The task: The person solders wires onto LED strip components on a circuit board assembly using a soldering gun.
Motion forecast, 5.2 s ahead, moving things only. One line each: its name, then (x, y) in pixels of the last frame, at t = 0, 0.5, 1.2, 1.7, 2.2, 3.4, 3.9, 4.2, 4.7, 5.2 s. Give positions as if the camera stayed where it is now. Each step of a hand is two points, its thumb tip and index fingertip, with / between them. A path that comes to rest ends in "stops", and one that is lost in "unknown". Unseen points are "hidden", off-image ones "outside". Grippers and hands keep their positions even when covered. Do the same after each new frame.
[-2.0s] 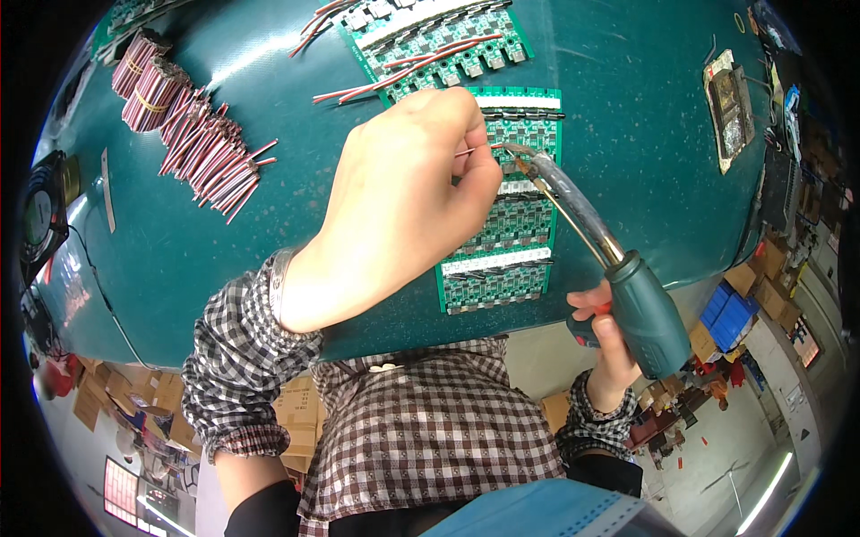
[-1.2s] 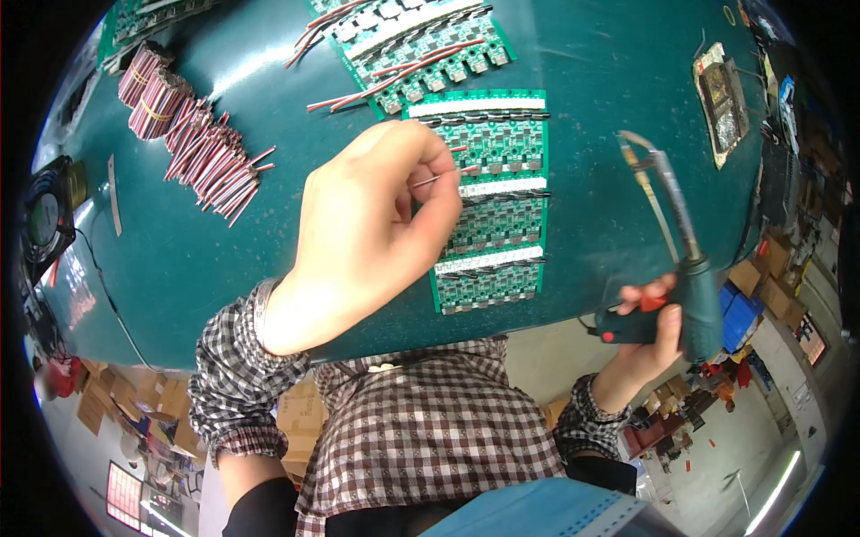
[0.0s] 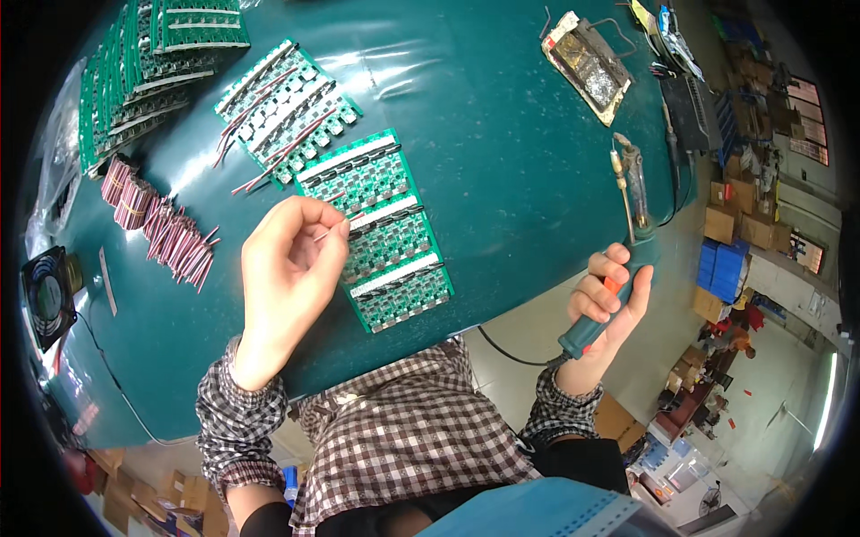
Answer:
green soldering gun: (642, 251) (658, 232) (619, 220) (607, 228) (578, 238) (545, 247) (538, 248) stops
short red and white wire: (336, 228) (326, 232) (337, 200) (348, 196) (353, 194) hidden hidden (355, 193) stops
left hand: (338, 233)/(332, 230) (327, 232)/(324, 230) (337, 207)/(330, 201) (345, 202)/(344, 192) (349, 201)/(348, 191) unknown
right hand: (651, 269)/(624, 254) (669, 260)/(649, 244) (615, 268)/(593, 227) (601, 276)/(579, 233) (573, 291)/(554, 243) (530, 296)/(523, 249) (521, 301)/(518, 256) stops

